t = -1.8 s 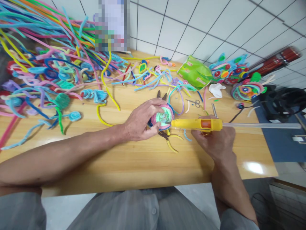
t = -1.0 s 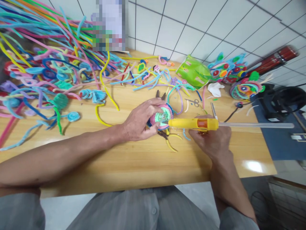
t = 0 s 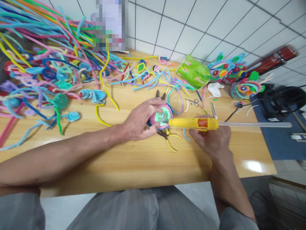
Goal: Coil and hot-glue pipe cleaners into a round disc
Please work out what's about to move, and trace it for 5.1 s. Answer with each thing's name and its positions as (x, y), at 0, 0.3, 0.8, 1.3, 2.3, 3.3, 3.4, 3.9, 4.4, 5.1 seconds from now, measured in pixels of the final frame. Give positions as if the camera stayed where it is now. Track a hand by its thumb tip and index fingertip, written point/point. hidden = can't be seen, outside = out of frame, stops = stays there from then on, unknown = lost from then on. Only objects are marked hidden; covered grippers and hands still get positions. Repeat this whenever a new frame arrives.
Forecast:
yellow hot glue gun: (198, 124) (200, 123) (201, 123) (200, 122) (246, 122) stops
small metal scissors: (193, 102) (193, 102) (193, 102) (193, 102) (193, 102) (193, 102) (192, 101) (213, 94) (169, 128) (168, 125)
right hand: (194, 124)/(193, 122) (195, 124)/(194, 122) (195, 124)/(195, 122) (195, 124)/(194, 122) (240, 124)/(240, 124) (199, 102)/(196, 101) (194, 101)/(191, 101) (211, 96)/(207, 95) (172, 130)/(167, 127) (170, 129)/(162, 124)

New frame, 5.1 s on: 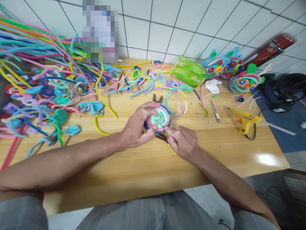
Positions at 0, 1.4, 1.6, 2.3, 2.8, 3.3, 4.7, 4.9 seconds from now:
small metal scissors: (167, 130) (173, 122) (173, 122) (176, 124) stops
right hand: (170, 133)/(161, 129) (172, 123)/(168, 122) (172, 123)/(168, 123) (173, 122)/(165, 121) (173, 123)/(165, 122) (172, 123)/(165, 122) (171, 123)/(167, 122) (173, 123)/(168, 123)

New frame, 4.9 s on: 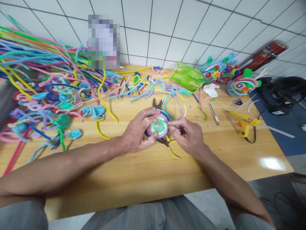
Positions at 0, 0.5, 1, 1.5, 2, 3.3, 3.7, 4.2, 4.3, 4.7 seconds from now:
small metal scissors: (176, 127) (174, 128) (206, 114) (206, 117) stops
left hand: (157, 134)/(160, 120) (157, 133)/(160, 120) (155, 130)/(158, 120) (155, 132)/(158, 122) (157, 134)/(160, 122) (154, 130)/(157, 121) (153, 129)/(154, 121) (157, 132)/(156, 121) (158, 132)/(159, 121) (159, 135)/(156, 119)
right hand: (172, 127)/(167, 126) (170, 127)/(166, 126) (205, 114)/(200, 112) (213, 116)/(211, 114) (180, 126)/(176, 125) (216, 108)/(216, 112) (241, 90)/(229, 93) (213, 102)/(208, 99) (215, 102)/(209, 99) (216, 104)/(209, 99)

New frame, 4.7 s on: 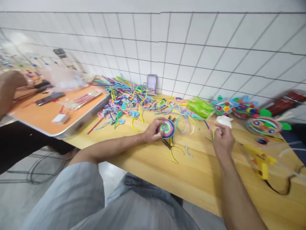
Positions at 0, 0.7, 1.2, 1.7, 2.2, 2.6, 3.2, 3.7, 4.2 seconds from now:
right hand: (217, 128)/(214, 125) (202, 129)/(202, 128) (176, 134)/(175, 129) (168, 138)/(168, 125) stops

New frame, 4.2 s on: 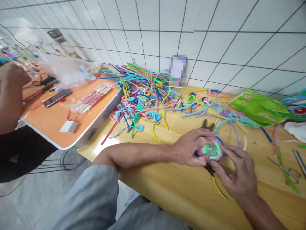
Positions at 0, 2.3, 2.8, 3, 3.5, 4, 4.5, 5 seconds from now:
coiled pipe cleaner disc: (210, 149) (215, 150) (216, 150) (215, 149) (213, 149) (211, 149) stops
left hand: (209, 160)/(215, 144) (214, 156)/(218, 144) (213, 155)/(218, 144) (213, 156)/(218, 144) (211, 159)/(215, 145) (208, 157)/(214, 145) (206, 155)/(210, 144) (205, 151)/(207, 143)

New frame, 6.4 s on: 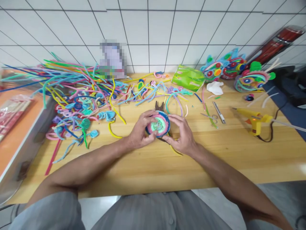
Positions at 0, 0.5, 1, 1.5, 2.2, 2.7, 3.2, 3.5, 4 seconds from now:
left hand: (157, 132)/(157, 122) (158, 133)/(158, 122) (158, 133)/(159, 123) (158, 133)/(158, 122) (158, 129)/(156, 118) (158, 127)/(156, 117) (158, 126)/(155, 116) (160, 125)/(155, 115) (162, 126)/(156, 115)
right hand: (161, 137)/(167, 117) (160, 138)/(161, 117) (163, 118)/(160, 114) (159, 137)/(161, 116) (157, 137)/(166, 112) (157, 136)/(163, 112) (157, 133)/(162, 112) (158, 132)/(163, 113) (161, 131)/(166, 112)

